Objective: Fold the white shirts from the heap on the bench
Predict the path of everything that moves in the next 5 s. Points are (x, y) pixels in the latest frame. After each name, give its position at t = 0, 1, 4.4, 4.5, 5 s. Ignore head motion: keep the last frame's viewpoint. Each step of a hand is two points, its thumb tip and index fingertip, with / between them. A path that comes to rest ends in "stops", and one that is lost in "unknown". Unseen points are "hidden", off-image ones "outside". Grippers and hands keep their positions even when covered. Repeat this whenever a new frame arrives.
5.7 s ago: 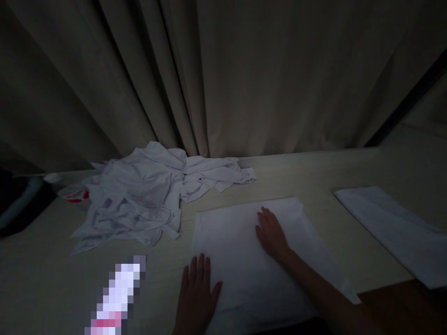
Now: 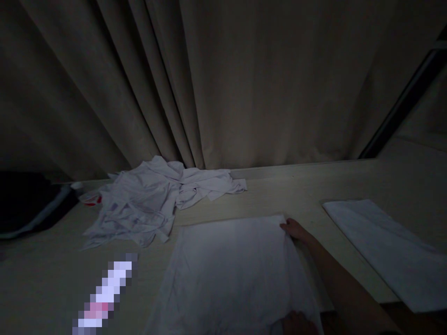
white shirt (partly folded): (234, 277) (233, 277) (200, 285) (201, 286) (209, 285)
left hand: (310, 322)/(311, 325) (319, 327)/(312, 308) unknown
right hand: (281, 225)/(282, 226) (282, 224)/(282, 226) (221, 217)/(224, 221) (224, 217)/(225, 220) (227, 217)/(229, 218)

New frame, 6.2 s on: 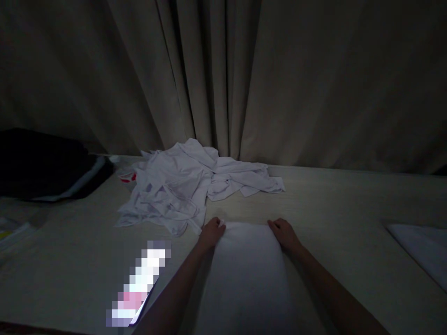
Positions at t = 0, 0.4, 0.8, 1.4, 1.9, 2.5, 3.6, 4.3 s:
white shirt (partly folded): (247, 283) (246, 283) (247, 281) (248, 280) (249, 281) (249, 279) (248, 276) (250, 270)
left hand: (223, 226)/(222, 225) (223, 230)/(222, 231) (228, 224)/(223, 226) (226, 226)/(224, 228) (225, 239)/(226, 238) (227, 228)/(224, 228) (229, 219)/(224, 225) (227, 215)/(227, 218)
right hand: (268, 221)/(272, 231) (269, 223)/(273, 233) (270, 225)/(273, 233) (272, 222)/(275, 231) (271, 227)/(274, 234) (271, 225)/(274, 234) (274, 222)/(277, 225) (273, 216)/(273, 221)

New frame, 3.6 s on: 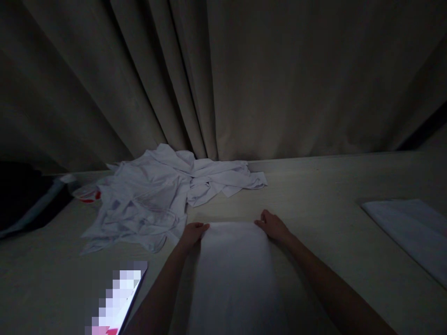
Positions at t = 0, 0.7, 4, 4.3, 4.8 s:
left hand: (210, 225)/(206, 232) (208, 221)/(209, 224) outside/(280, 302) (282, 329)/(273, 286) (281, 294)/(269, 260)
right hand: (257, 220)/(260, 222) (256, 214)/(257, 219) (255, 214)/(257, 222) (253, 213)/(255, 219) (251, 210)/(253, 209)

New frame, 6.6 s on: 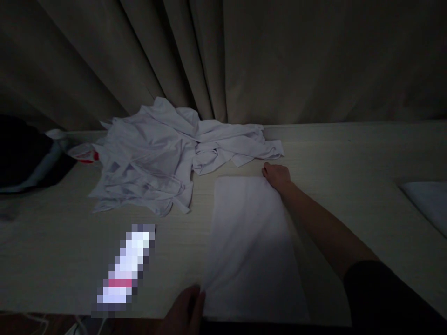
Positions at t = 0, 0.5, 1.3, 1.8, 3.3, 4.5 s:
white shirt (partly folded): (250, 244) (250, 241) (250, 230) (247, 242) outside (283, 324)
right hand: (263, 169)/(266, 169) (269, 167)/(272, 167) (258, 192)/(262, 178) (288, 211)/(291, 200) (391, 332)/(380, 302) (342, 264)/(336, 258)

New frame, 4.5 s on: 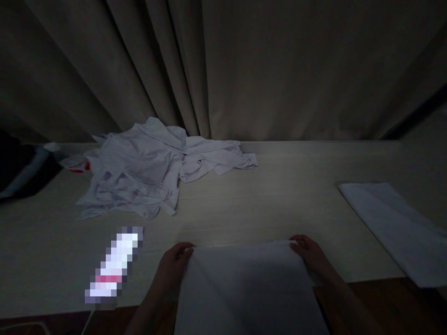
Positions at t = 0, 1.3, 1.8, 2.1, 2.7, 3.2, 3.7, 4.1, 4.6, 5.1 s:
left hand: (192, 249)/(193, 248) (198, 248)/(198, 252) (196, 249)/(196, 252) (195, 248)/(195, 252) (193, 254)/(193, 254) (190, 248)/(191, 251) (195, 250)/(198, 250) (195, 251)/(192, 261) (194, 250)/(193, 254) (192, 250)/(193, 252)
right hand: (292, 243)/(291, 241) (277, 243)/(271, 240) (273, 248)/(275, 251) (277, 243)/(278, 249) (290, 244)/(289, 240) (292, 242)/(291, 241) (293, 241)/(288, 240) (293, 242)/(290, 242) (290, 246)/(289, 246) (291, 240)/(289, 242)

